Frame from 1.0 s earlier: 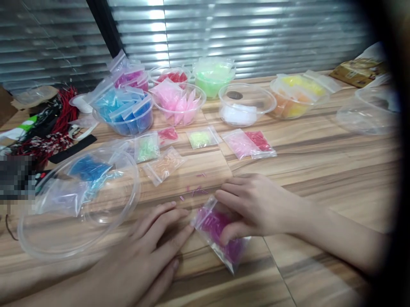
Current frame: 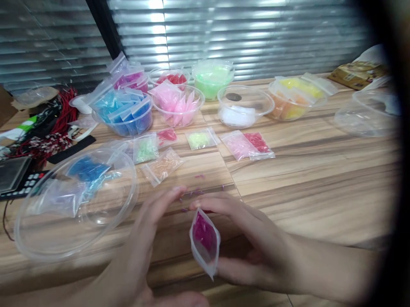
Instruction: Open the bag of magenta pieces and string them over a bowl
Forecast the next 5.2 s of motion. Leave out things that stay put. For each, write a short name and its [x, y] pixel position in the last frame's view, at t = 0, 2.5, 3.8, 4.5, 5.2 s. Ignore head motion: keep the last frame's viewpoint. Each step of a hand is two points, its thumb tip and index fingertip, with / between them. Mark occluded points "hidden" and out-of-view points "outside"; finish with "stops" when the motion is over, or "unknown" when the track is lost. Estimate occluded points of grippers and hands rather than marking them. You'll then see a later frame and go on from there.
zip bag of magenta pieces: [205, 240] [174, 205] [181, 205] [183, 208] [173, 200]
left hand: [199, 288]/[180, 195] [187, 227]/[183, 187] [201, 234]/[190, 180] [204, 239]/[192, 181] [187, 219]/[176, 181]

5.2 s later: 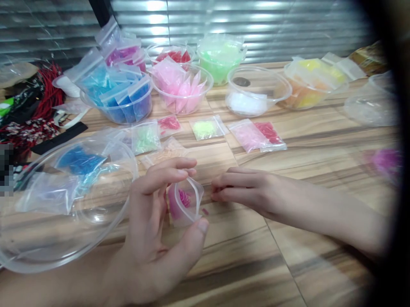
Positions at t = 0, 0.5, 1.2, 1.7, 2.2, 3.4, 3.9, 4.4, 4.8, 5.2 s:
zip bag of magenta pieces: [184, 200] [192, 202] [201, 218] [195, 218] [179, 200] [193, 204] [188, 186] [175, 219] hidden hidden
clear bowl with loose magenta pieces: hidden hidden hidden hidden hidden hidden [357, 183] [347, 191] outside hidden
left hand: [197, 219]/[188, 177] [205, 223]/[211, 184] [223, 250]/[223, 193] [215, 244]/[208, 194] [197, 216]/[191, 178] [219, 216]/[207, 165] [203, 199]/[189, 157] [190, 233]/[182, 189] unknown
right hand: [231, 198]/[213, 210] [229, 195]/[214, 203] [246, 227]/[225, 240] [242, 224]/[214, 225] unknown

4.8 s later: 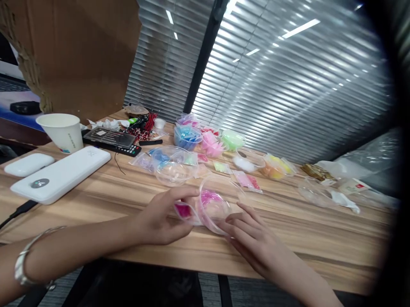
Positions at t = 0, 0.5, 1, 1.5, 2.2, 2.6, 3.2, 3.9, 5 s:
zip bag of magenta pieces: [186, 211] [166, 201] [144, 180] [129, 162] [145, 168] [152, 172] [150, 174] [198, 167] [195, 182]
clear bowl with loose magenta pieces: [221, 205] [210, 205] [207, 204] [206, 207] [208, 206] [210, 210] [213, 209] [216, 216] [216, 216]
left hand: [189, 220]/[198, 194] [181, 218]/[186, 175] [158, 184]/[148, 151] [121, 146]/[118, 132] [158, 160]/[149, 149] [164, 173]/[161, 154] [165, 178]/[158, 161] [215, 171]/[200, 137] [204, 187]/[200, 169]
right hand: [235, 236]/[214, 226] [211, 206]/[197, 200] [192, 206]/[185, 209] [199, 193]/[191, 198] [203, 183]/[199, 187] [205, 186]/[198, 188] [207, 187]/[199, 189] [208, 181]/[203, 183] [207, 183]/[203, 182]

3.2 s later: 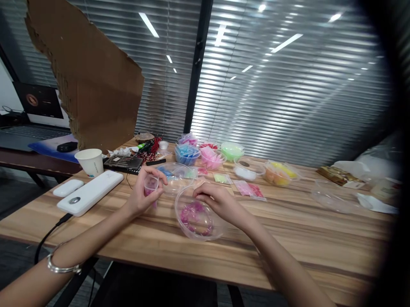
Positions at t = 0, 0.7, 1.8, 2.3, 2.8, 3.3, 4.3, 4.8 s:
zip bag of magenta pieces: [151, 188] [185, 178] [188, 193] [190, 195] [188, 195] [189, 195] [193, 196] [193, 196]
left hand: [163, 190]/[157, 177] [199, 181]/[184, 156] [195, 196]/[193, 181] [195, 200]/[195, 178] [194, 197]/[198, 179] [196, 197]/[203, 181] [198, 202]/[201, 176] [199, 202]/[202, 177]
right hand: [200, 197]/[194, 199] [202, 191]/[197, 193] [199, 192]/[195, 192] [201, 189]/[196, 192] [199, 191]/[194, 190] [199, 192]/[195, 189] [201, 190]/[194, 186] [201, 191]/[197, 189]

